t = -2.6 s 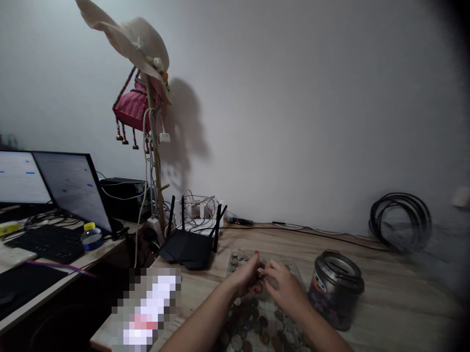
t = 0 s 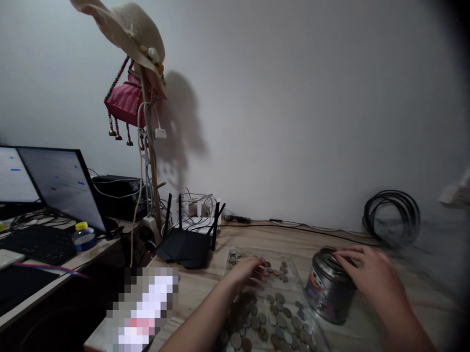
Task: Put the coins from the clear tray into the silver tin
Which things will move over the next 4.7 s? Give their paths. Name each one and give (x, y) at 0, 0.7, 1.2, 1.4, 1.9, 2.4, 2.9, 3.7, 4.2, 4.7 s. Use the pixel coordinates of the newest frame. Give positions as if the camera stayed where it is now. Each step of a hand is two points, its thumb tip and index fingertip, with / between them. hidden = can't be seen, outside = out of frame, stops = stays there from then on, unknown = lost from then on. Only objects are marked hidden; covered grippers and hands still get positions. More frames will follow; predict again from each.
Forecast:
left hand: (264, 262)/(269, 267) (269, 293)/(265, 297) (262, 328)/(260, 334) (253, 335)/(254, 322) outside outside (240, 310)/(239, 309) (242, 313)/(246, 312) (230, 309)/(231, 310) (230, 312)/(231, 309)
right hand: (334, 254)/(334, 255) (271, 286)/(266, 276) (281, 345)/(280, 332) outside/(288, 334) outside outside outside/(273, 335) outside (250, 329)/(251, 318) unknown

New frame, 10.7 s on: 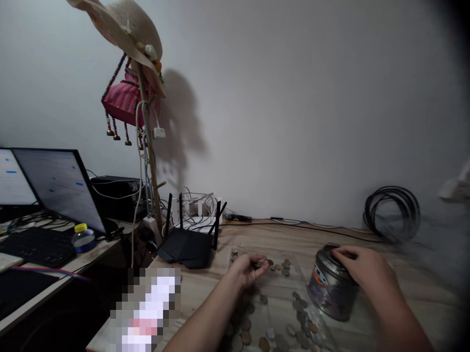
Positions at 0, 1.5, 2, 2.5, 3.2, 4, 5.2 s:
handful of coins: (256, 265) (257, 272) (258, 276) (259, 272) (260, 278) (258, 272) (260, 271)
coin: hidden (270, 263) (267, 260) (336, 247) hidden hidden hidden
coin: hidden hidden hidden hidden (270, 259) (333, 251) hidden
coin: hidden hidden hidden hidden hidden (268, 262) (289, 253)
left hand: (260, 260)/(262, 256) (272, 265)/(269, 264) (276, 267)/(273, 268) (266, 262)/(270, 263) (276, 263)/(273, 271) (270, 262)/(268, 262) (271, 262)/(275, 264)
right hand: (335, 252)/(338, 255) (337, 251)/(337, 251) (269, 263)/(264, 267) (339, 247)/(338, 246) (273, 261)/(267, 260) (333, 252)/(337, 256) (292, 253)/(289, 256)

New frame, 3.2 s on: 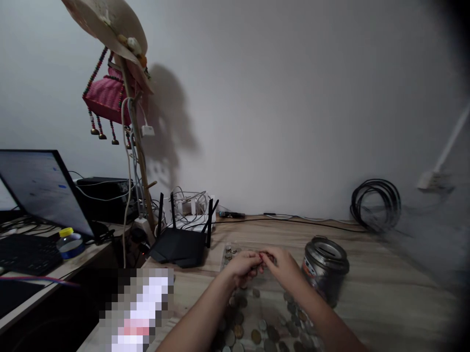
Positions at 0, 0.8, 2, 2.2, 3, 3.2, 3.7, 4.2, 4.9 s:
handful of coins: (251, 273) (249, 267) (252, 266) (248, 263) (253, 272) (253, 270) (250, 267) (253, 272) (250, 267)
coin: (261, 254) (321, 243) hidden hidden hidden hidden hidden hidden hidden
coin: hidden (260, 257) (279, 247) (322, 233) hidden hidden hidden hidden hidden
coin: hidden hidden hidden hidden (263, 256) (265, 256) (324, 243) hidden hidden
coin: hidden hidden hidden hidden hidden hidden (262, 257) (266, 260) (320, 241)
left hand: (266, 257)/(264, 265) (261, 257)/(260, 257) (262, 257)/(266, 258) (257, 253)/(260, 253) (265, 260)/(265, 264) (263, 256)/(268, 260) (260, 261)/(263, 256) (267, 259)/(267, 264) (258, 264)/(264, 256)
right hand: (264, 256)/(258, 255) (320, 244)/(324, 248) (281, 247)/(279, 250) (325, 237)/(324, 232) (266, 254)/(263, 256) (266, 253)/(264, 261) (325, 245)/(327, 246) (274, 252)/(270, 248) (322, 241)/(322, 243)

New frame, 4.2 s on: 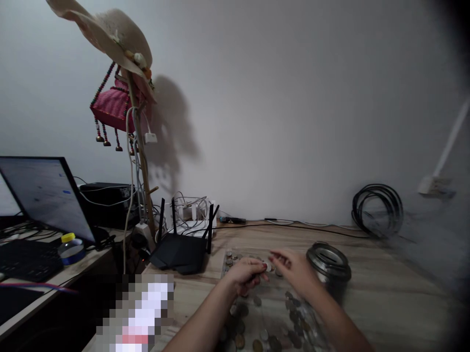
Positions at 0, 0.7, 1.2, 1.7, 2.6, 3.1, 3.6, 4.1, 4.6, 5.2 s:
coin: (266, 266) (320, 246) hidden hidden hidden hidden hidden hidden hidden hidden
coin: hidden (263, 264) (264, 263) (284, 247) hidden hidden hidden hidden hidden hidden
coin: hidden hidden hidden hidden (256, 271) (314, 242) (323, 248) hidden hidden hidden
coin: hidden hidden hidden hidden hidden hidden hidden (253, 276) (330, 253) hidden
left hand: (267, 266)/(267, 270) (258, 271)/(264, 262) (262, 266)/(263, 257) (264, 270)/(269, 265) (256, 252)/(272, 268) (250, 249)/(264, 259) (247, 249)/(259, 256) (250, 249)/(266, 259) (245, 248)/(257, 253) (243, 262)/(240, 257)
right hand: (273, 258)/(269, 254) (322, 247)/(322, 248) (299, 246)/(294, 241) (290, 250)/(286, 248) (265, 269)/(260, 265) (313, 245)/(312, 243) (325, 248)/(322, 245) (255, 283)/(248, 280) (332, 253)/(332, 255) (273, 263)/(269, 260)

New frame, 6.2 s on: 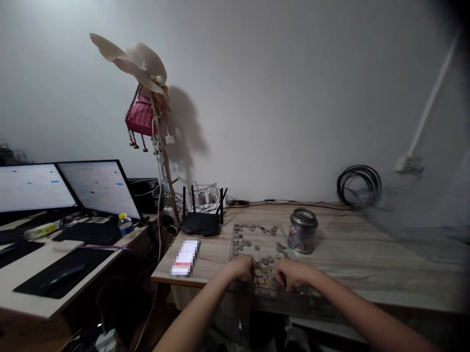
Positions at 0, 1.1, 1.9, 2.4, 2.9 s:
small handful of coins: hidden (248, 261) (246, 261) (255, 243) (251, 222)
left hand: (252, 283)/(252, 281) (252, 249)/(255, 247) (246, 251)/(246, 248) (255, 236)/(257, 234) (254, 219)/(258, 215)
right hand: (290, 289)/(283, 288) (284, 282)/(283, 280) (276, 290)/(271, 288) (255, 238)/(254, 239) (258, 216)/(255, 216)

